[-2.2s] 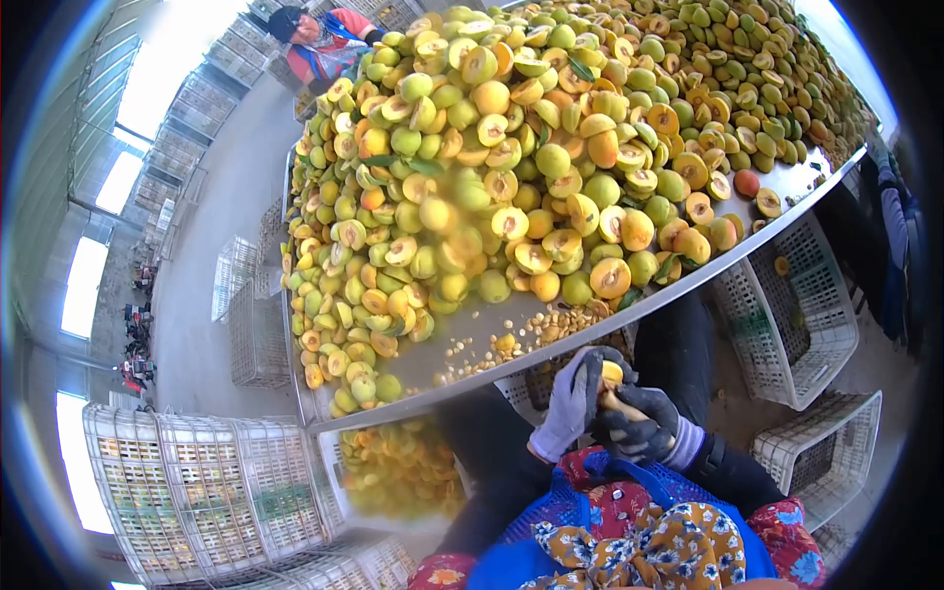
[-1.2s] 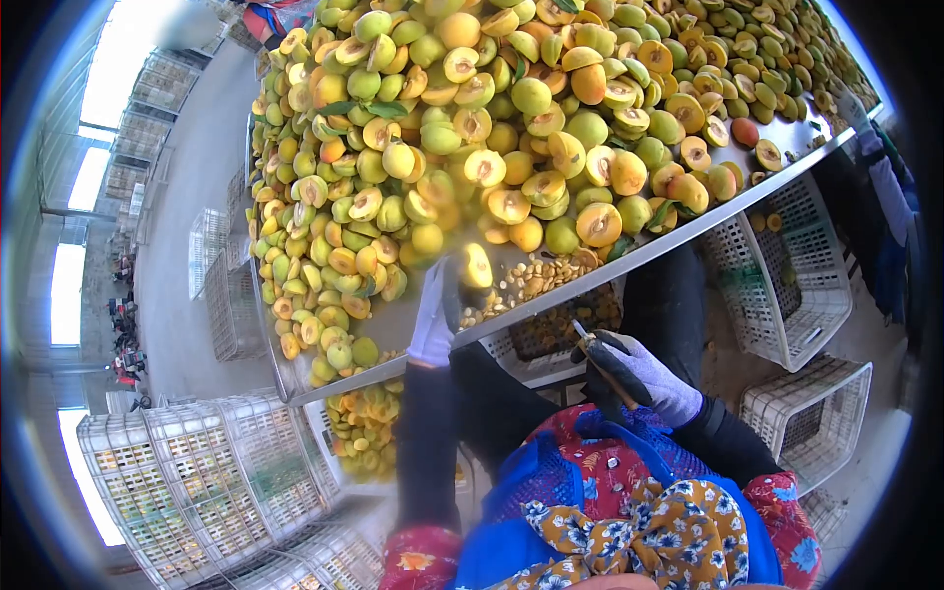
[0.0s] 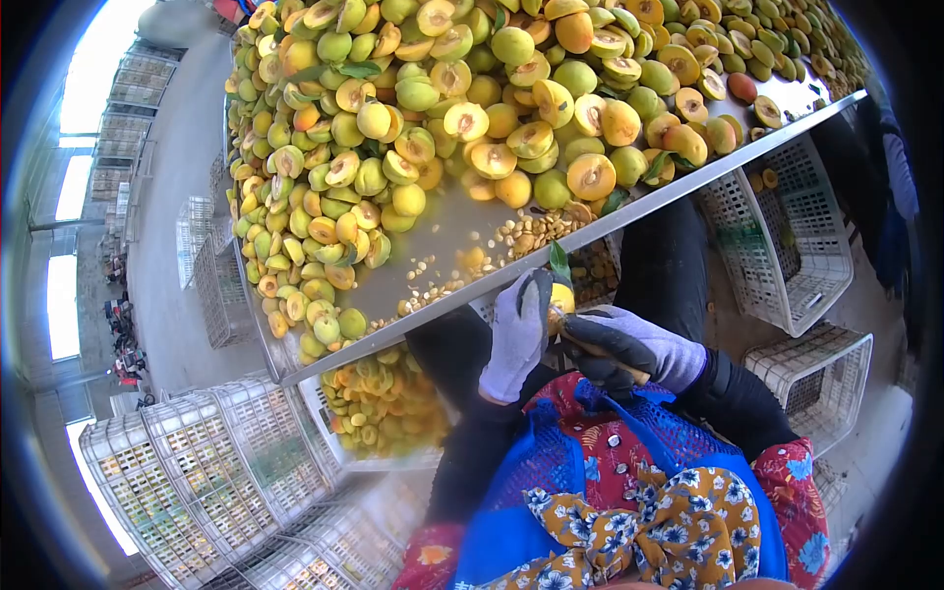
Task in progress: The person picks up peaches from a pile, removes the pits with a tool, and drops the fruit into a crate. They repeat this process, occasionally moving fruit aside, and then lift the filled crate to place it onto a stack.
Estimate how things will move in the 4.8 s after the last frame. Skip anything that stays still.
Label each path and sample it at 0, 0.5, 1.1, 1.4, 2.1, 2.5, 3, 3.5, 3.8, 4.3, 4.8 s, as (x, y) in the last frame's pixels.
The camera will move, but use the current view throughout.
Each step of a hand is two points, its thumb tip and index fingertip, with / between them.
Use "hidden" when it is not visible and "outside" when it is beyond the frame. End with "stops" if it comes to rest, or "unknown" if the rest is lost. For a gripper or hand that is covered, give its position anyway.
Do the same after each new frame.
wooden-handled pitting tool: (602, 355) (605, 346) (614, 357) (605, 344) (603, 324) (587, 322) (601, 289) (604, 313) (605, 310) (602, 306) (564, 328)
green-yellow peach half: (559, 304) (571, 296) (581, 317) (585, 327) (583, 306) (568, 309) (541, 298) hidden hidden hidden hidden
orange-yellow peach half: (512, 189) (512, 189) (512, 189) (512, 189) (512, 189) (512, 189) (512, 189) (512, 189) (512, 189) (505, 243) (546, 315)
left hand: (539, 288)/(539, 275) (553, 288)/(549, 268) (568, 297)/(571, 281) (580, 311)/(583, 291) (575, 294)/(575, 278) (532, 261)/(575, 293) (504, 274)/(543, 281) (402, 372)/(401, 368) (427, 314)/(403, 301) (508, 238)/(508, 220) (519, 289)/(548, 286)
right hand: (573, 314)/(573, 356) (587, 309)/(578, 340) (594, 331)/(595, 361) (586, 348)/(601, 374) (586, 342)/(595, 330) (581, 331)/(598, 318) (596, 281)/(586, 296) (588, 305)/(586, 318) (588, 304)/(591, 316) (598, 315)/(601, 310) (564, 353)/(587, 332)

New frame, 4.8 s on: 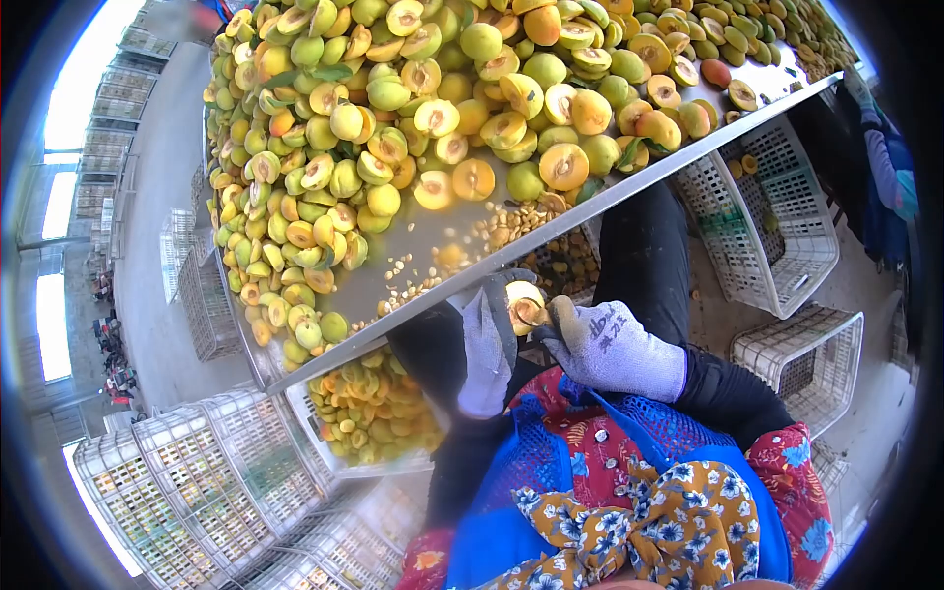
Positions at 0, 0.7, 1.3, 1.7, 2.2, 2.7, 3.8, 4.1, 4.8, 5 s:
wooden-handled pitting tool: (541, 317) (554, 335) (598, 339) (582, 320) (572, 293) (543, 306) (550, 324) (556, 327) (553, 330) (561, 332)
orange-yellow peach half: (522, 305) (535, 314) (482, 311) hidden hidden hidden hidden hidden hidden hidden
orange-yellow peach half: (472, 180) (472, 180) (472, 180) (472, 180) (479, 216) (524, 296) (568, 314) (568, 328) (575, 338) (570, 341)
left hand: (492, 279)/(523, 276) (512, 293)/(531, 291) (460, 301)/(468, 297) (415, 239)/(383, 237) (477, 220)/(473, 210) (498, 279)/(508, 267) (503, 298)/(518, 285) (513, 307)/(518, 289) (510, 308)/(521, 291) (516, 312)/(523, 294)
right hand: (542, 343)/(566, 320) (548, 349)/(559, 351) (586, 304)/(574, 347) (568, 298)/(547, 305) (565, 299)/(565, 300) (541, 334)/(561, 315) (550, 345)/(571, 330) (555, 344)/(567, 337) (553, 353)/(573, 336) (551, 362)/(562, 351)

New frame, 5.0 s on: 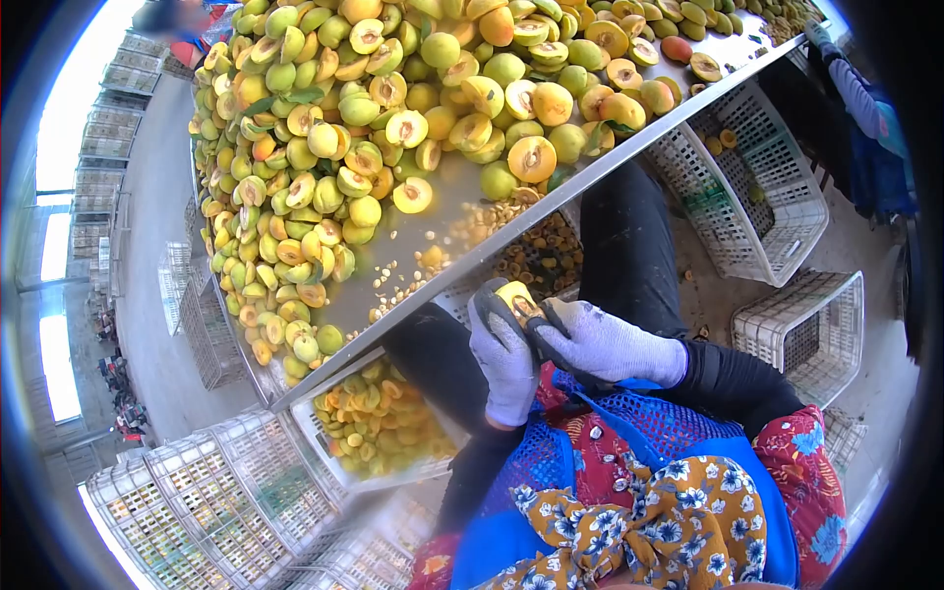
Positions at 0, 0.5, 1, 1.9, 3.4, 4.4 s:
wooden-handled pitting tool: (540, 316) (577, 340) (578, 338) (566, 295) (518, 324) (553, 313)
orange-yellow peach half: (516, 302) (534, 305) (536, 312) hidden hidden hidden
yellow peach half: (411, 195) (411, 195) (411, 195) (411, 195) (478, 287) (508, 284)
left hand: (492, 301)/(500, 284) (507, 289)/(530, 286) (510, 301)/(537, 290) (365, 380)/(341, 386) (463, 290)/(464, 267) (471, 275)/(511, 260)
right hand: (532, 345)/(543, 335) (547, 311)/(554, 346) (556, 314)/(561, 346) (549, 266)/(546, 299) (494, 324)/(511, 335) (532, 283)/(536, 325)

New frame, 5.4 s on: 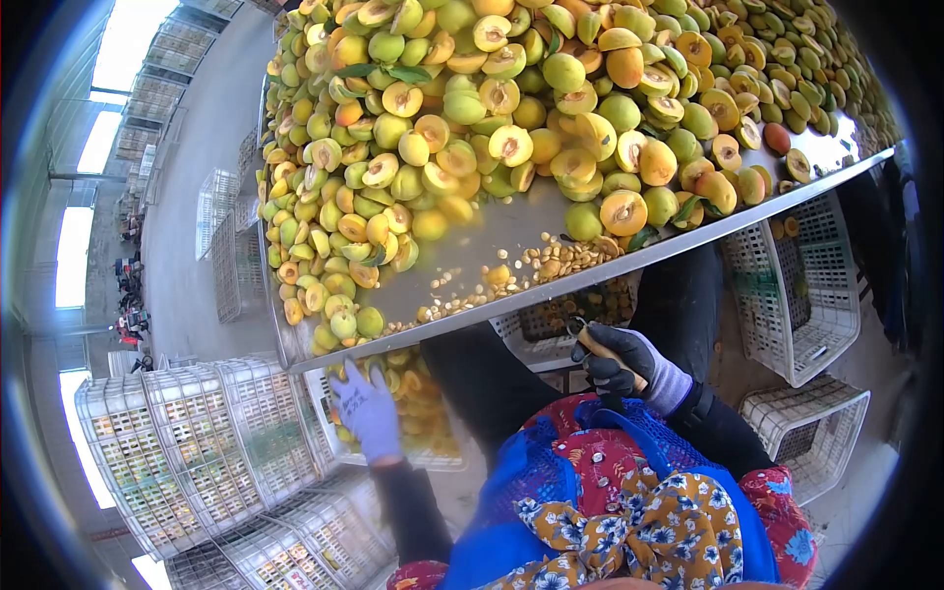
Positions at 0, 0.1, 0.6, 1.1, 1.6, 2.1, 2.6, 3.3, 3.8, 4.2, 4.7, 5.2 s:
wooden-handled pitting tool: (605, 353) (599, 355) (584, 339) (555, 355) (561, 365) (561, 368) (605, 400) (604, 403) (615, 365) (613, 365) (603, 327) (573, 357)
yellow peach half: (454, 209) (454, 209) (475, 262) (541, 346) (548, 351) (549, 354) (562, 363) (578, 368) hidden hidden hidden hidden
pale yellow peach half: (510, 145) (510, 145) (510, 145) (510, 145) (510, 145) (510, 145) (510, 145) (510, 145) (510, 145) (511, 146) (529, 226) (558, 338)
left hand: (372, 365)/(348, 357) (397, 303)/(377, 281) (483, 264)/(474, 250) (540, 335)/(543, 315) (524, 331)/(547, 328) (530, 335)/(547, 330) (537, 345)/(567, 339) (572, 354)/(589, 353) (398, 379)/(378, 378) (510, 144)/(475, 124) (531, 223)/(527, 208) (529, 320)/(559, 317)
right hand: (600, 322)/(584, 353) (593, 326)/(575, 356) (582, 376)/(575, 353) (554, 377)/(572, 357) (559, 390)/(561, 368) (560, 388)/(579, 372) (587, 367)/(583, 406) (590, 370)/(587, 408) (609, 338)/(597, 371) (602, 340)/(587, 368) (598, 344)/(603, 342) (571, 375)/(591, 364)

